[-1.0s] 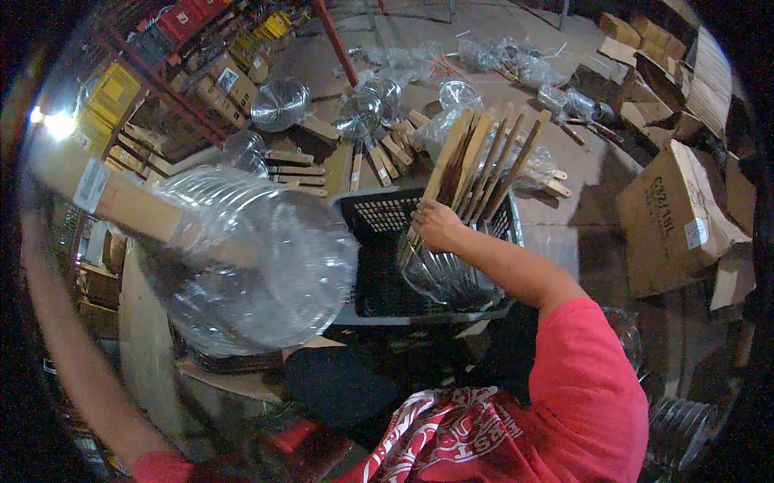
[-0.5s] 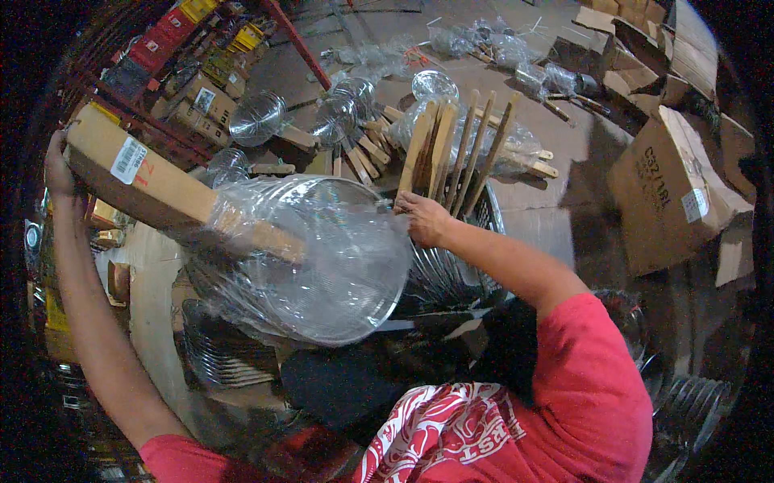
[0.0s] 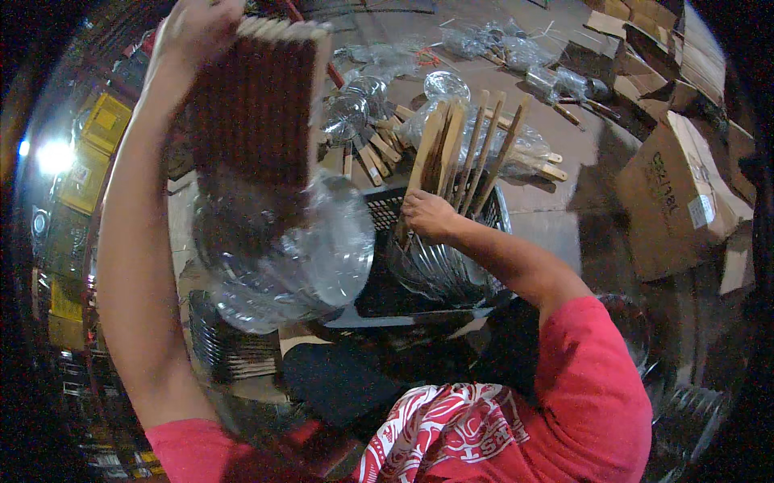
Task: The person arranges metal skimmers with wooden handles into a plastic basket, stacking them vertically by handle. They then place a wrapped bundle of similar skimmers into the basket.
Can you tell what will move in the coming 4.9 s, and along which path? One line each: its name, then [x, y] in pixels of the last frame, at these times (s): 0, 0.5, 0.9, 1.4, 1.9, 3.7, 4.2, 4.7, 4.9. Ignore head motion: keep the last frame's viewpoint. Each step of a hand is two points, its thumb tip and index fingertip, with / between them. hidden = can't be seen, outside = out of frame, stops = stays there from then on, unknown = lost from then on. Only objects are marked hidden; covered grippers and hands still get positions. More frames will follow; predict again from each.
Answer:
plastic-wrapped bundle of skimmers: [269, 193] [376, 200] [366, 207] [377, 211] [387, 211] [373, 213] [372, 216] [373, 218] [376, 223]
bunch of unwrapped wooden-handled skimmers: [450, 208] [470, 217] [461, 239] [440, 228] [451, 209] stops
left hand: [222, 15]/[218, 12] [485, 91]/[454, 86] [499, 149]/[471, 117] [294, 248]/[307, 252] [318, 250]/[335, 246] [309, 237]/[311, 246] [326, 223]/[321, 241] [345, 229]/[324, 234] [351, 245]/[327, 245]
right hand: [419, 226]/[410, 217] [417, 223]/[413, 219] [418, 228]/[410, 228] [441, 216]/[434, 212] [431, 187]/[437, 177] [390, 151]/[413, 131] [370, 146]/[410, 113] [371, 160]/[416, 118] [374, 172]/[414, 127]

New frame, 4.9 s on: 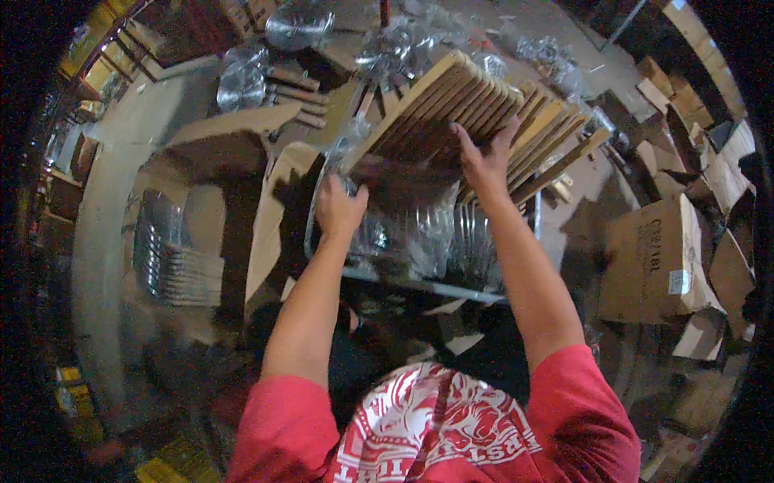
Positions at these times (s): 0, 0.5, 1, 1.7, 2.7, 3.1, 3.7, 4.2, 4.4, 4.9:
plastic-wrapped bundle of skimmers: [414, 171] [403, 175] [404, 175] [404, 175] [404, 175] [404, 175] [417, 190] [417, 163] [412, 169] [398, 163]
gray plastic basket: [423, 229] [423, 229] [429, 227] [427, 225] [425, 221] [425, 218] [442, 225] [442, 225] [442, 225] [427, 222]
left hand: [365, 184]/[335, 177] [362, 189]/[333, 179] [359, 188]/[334, 177] [323, 207]/[318, 201] [318, 203]/[314, 196] [321, 195]/[316, 188] [511, 139]/[518, 106] [476, 65]/[461, 52] [470, 71]/[456, 49] [338, 151]/[323, 131]
right hand: [446, 118]/[500, 96] [445, 129]/[487, 103] [524, 198]/[529, 188] [496, 190]/[494, 178] outside/[334, 469] outside/[332, 480] [487, 254]/[493, 232] [495, 266]/[495, 246] [487, 262]/[485, 240] [506, 216]/[510, 201]

